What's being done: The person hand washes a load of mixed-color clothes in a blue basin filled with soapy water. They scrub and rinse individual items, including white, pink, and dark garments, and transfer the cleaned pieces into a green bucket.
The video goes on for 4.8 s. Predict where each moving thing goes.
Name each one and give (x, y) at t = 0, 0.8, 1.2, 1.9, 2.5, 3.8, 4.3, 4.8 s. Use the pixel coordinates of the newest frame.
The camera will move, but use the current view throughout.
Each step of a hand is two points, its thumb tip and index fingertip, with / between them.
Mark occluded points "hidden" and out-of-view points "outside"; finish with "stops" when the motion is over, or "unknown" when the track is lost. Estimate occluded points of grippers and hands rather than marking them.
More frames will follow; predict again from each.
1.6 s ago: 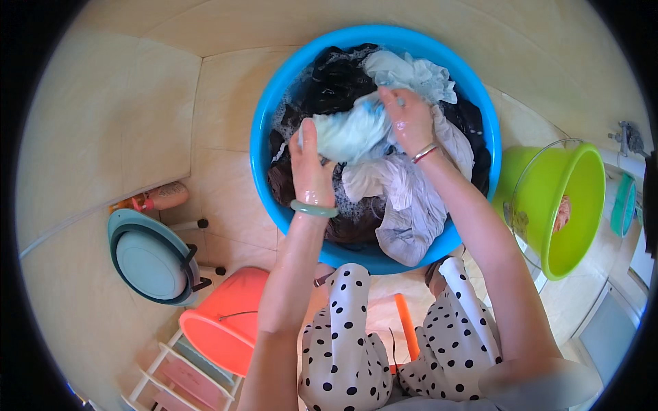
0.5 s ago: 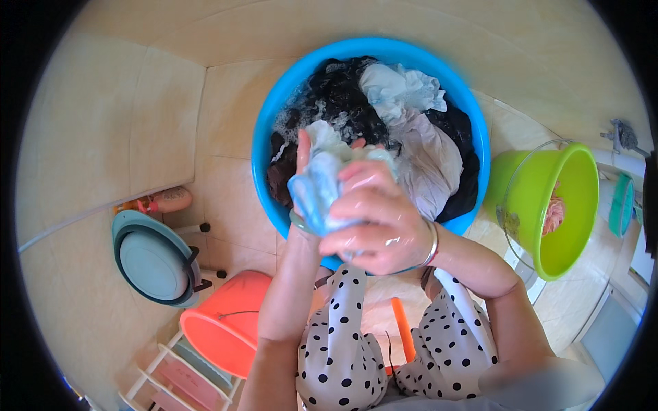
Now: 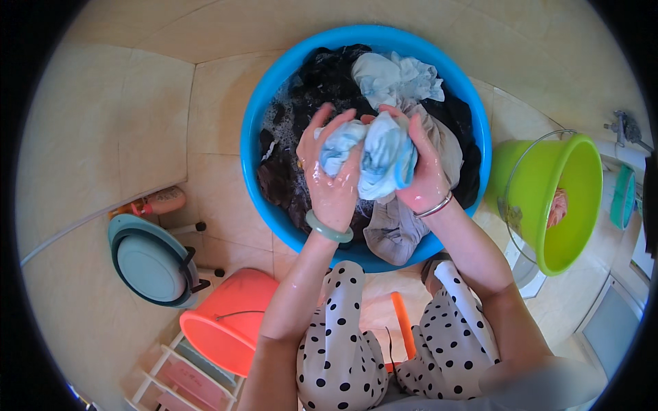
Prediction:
white and blue patterned garment: (372, 154) (368, 189) (363, 210) (378, 163) (511, 189) (561, 205) stops
small pinkish-white garment: (334, 171) (334, 171) (334, 171) (334, 171) (334, 171) (356, 150) (348, 160) (358, 171)
left hand: (362, 149)/(341, 112) (398, 245)/(412, 238) (390, 251)/(404, 244) (384, 205)/(397, 200) (502, 160)/(493, 162) (342, 145)/(333, 134) (335, 160)/(339, 145) (324, 144)/(353, 143)
right hand: (413, 117)/(381, 108) (353, 181)/(337, 173) (313, 210)/(334, 218) (355, 122)/(355, 141) (568, 177)/(551, 158) (365, 171)/(362, 141) (369, 162)/(364, 143) (336, 206)/(329, 194)

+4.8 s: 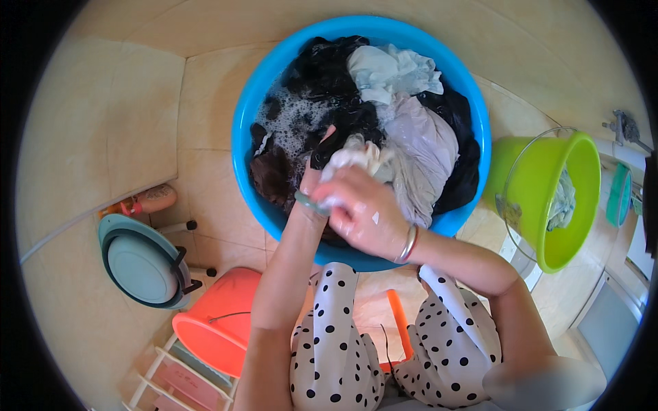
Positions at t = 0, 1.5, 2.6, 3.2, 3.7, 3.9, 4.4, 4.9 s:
small pinkish-white garment: (352, 166) (331, 182) (379, 157) (358, 179) (278, 172) (258, 161) (378, 182) (382, 166)
left hand: (316, 138)/(347, 138) (309, 141)/(328, 136) (354, 150)/(369, 139) (365, 176)/(383, 163) (279, 170)/(304, 160) (260, 169)/(299, 155) (392, 175)/(413, 189) (406, 186)/(395, 173)
right hand: (330, 204)/(322, 192) (307, 153)/(324, 155) (392, 127)/(381, 120) (384, 131)/(360, 129) (382, 148)/(380, 124) (366, 157)/(362, 137) (371, 142)/(339, 127) (376, 110)/(361, 126)

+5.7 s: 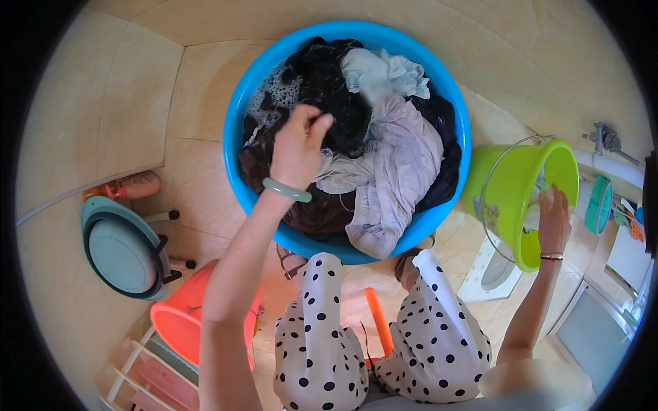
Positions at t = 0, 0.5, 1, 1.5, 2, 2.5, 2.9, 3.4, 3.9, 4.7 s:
small black garment: (344, 118) (325, 41) (325, 125) (300, 141) (312, 124) (315, 150) (355, 152) (355, 136) (400, 130) (541, 200)
left hand: (327, 121)/(320, 116) (238, 11)/(278, 13) (315, 135)/(311, 123) (292, 119)/(316, 112) (282, 122)/(289, 119) (279, 127)/(319, 121) (364, 146)/(371, 147) (380, 169)/(361, 138) (422, 174)/(401, 121) (312, 119)/(291, 81)
right hand: (547, 194)/(556, 186) (353, 130)/(365, 86) (337, 128)/(344, 118) (269, 193)/(283, 187) (336, 123)/(343, 121) (309, 154)/(308, 139) (346, 118)/(321, 100) (329, 107)/(326, 126) (389, 137)/(403, 99) (379, 107)/(378, 64)

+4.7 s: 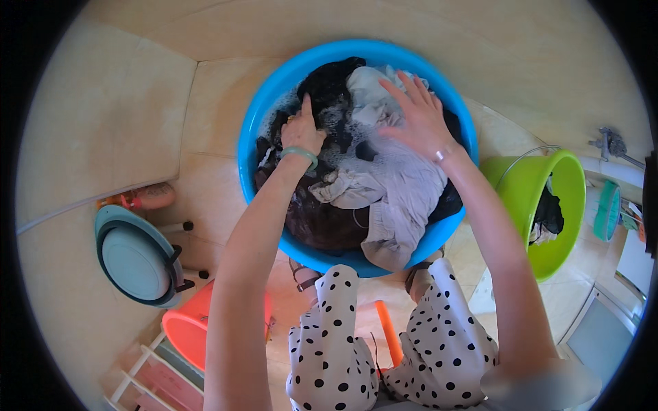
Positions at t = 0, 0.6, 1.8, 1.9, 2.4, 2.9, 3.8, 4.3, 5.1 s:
larger black garment: (328, 85) (299, 114) (328, 123) (323, 112) (318, 132) (340, 133) (324, 138) (319, 125) (316, 125)
pale blue and white garment: (378, 96) (379, 169) (374, 189) stops
left hand: (324, 136)/(304, 98) (264, 102)/(285, 95) (320, 135)/(306, 106) (301, 119)/(297, 107) (299, 105)/(325, 94) (306, 118)/(322, 113) (297, 103)/(320, 88) (286, 118)/(313, 109) (283, 117)/(298, 104)
right hand: (389, 124)/(386, 82) (398, 218)/(390, 205) (349, 96)/(356, 89) (330, 107)/(339, 97) (281, 203)/(291, 189) (329, 89)/(333, 92) (299, 227)/(303, 211) (278, 152)/(295, 156) (340, 93)/(351, 85)

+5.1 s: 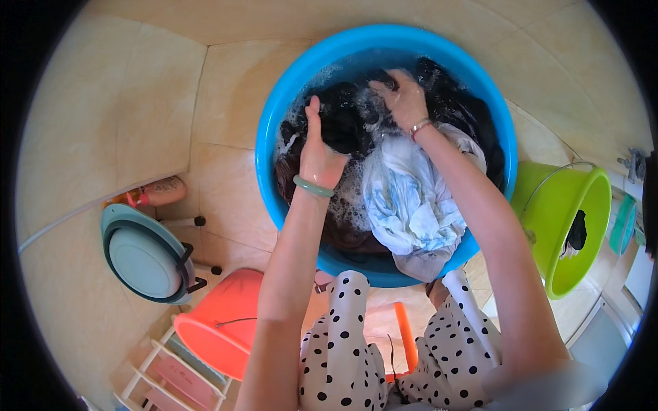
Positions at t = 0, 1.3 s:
left hand: (307, 109)/(323, 94) (300, 118)/(305, 105)
right hand: (372, 83)/(383, 74) (390, 75)/(409, 64)

